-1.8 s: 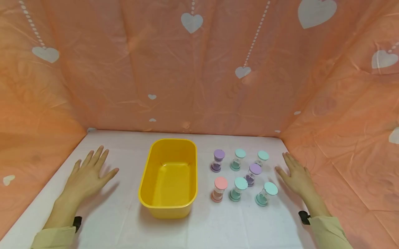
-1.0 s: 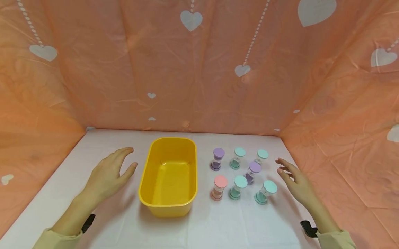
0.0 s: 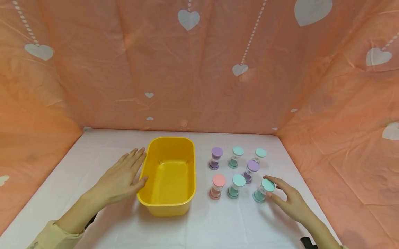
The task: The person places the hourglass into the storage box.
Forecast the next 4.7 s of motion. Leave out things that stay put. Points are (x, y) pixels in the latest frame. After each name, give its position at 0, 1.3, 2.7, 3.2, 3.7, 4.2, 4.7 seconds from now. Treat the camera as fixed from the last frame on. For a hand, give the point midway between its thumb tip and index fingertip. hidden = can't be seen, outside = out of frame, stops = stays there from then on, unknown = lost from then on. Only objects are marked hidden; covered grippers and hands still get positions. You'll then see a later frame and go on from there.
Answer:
mint green hourglass: (264, 191) (263, 191) (236, 154) (205, 143) (178, 147) (168, 151) (162, 156)
right hand: (264, 185) (264, 186) (239, 147) (206, 136) (176, 141) (165, 146) (158, 152)

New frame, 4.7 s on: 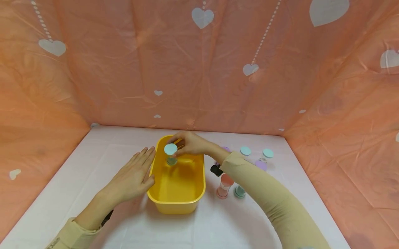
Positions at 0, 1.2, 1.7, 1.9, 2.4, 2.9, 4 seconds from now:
right hand: (167, 150) (166, 153) (165, 152) (166, 150) (179, 140) (208, 139) (261, 160)

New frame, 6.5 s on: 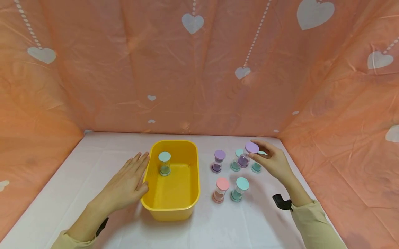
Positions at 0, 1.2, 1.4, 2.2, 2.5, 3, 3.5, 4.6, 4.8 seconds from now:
purple hourglass: (247, 154) (195, 139) (187, 142) (178, 155) (178, 158) (178, 160) (178, 164) stops
right hand: (248, 148) (194, 133) (185, 136) (175, 150) (175, 154) (175, 157) (176, 159) (175, 157) (175, 155)

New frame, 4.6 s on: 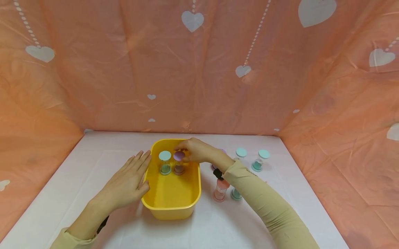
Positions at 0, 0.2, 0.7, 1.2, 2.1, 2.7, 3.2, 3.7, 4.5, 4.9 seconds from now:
mint green hourglass: (236, 194) (236, 194) (236, 194) (236, 194) (236, 194) (236, 194) (243, 189) (242, 189) (245, 182) (244, 171)
right hand: (175, 156) (175, 155) (189, 143) (224, 136) (240, 166) (237, 180) (237, 184) (237, 184) (240, 176) (240, 165)

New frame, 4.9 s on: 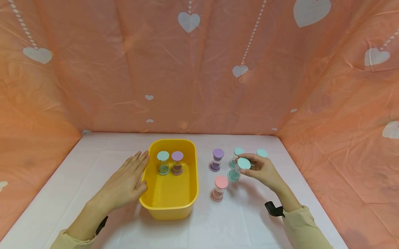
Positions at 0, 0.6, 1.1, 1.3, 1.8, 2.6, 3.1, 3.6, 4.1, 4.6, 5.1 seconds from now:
mint green hourglass: (239, 170) (228, 154) (215, 148) (209, 148) (191, 151) (170, 166) (165, 169) (162, 171) (161, 174) stops
right hand: (238, 165) (227, 148) (214, 141) (207, 141) (188, 146) (163, 165) (157, 167) (155, 169) (154, 173) (154, 173) (157, 170)

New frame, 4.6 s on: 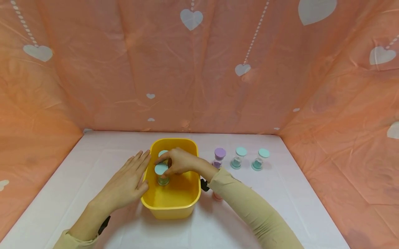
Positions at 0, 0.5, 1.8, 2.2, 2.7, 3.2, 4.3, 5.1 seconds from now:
pink hourglass: (217, 198) (217, 198) (217, 198) (217, 198) (217, 198) (226, 189) (225, 190) (228, 180)
right hand: (156, 172) (158, 170) (184, 156) (207, 153) (222, 164) (219, 181) (219, 184) (221, 171)

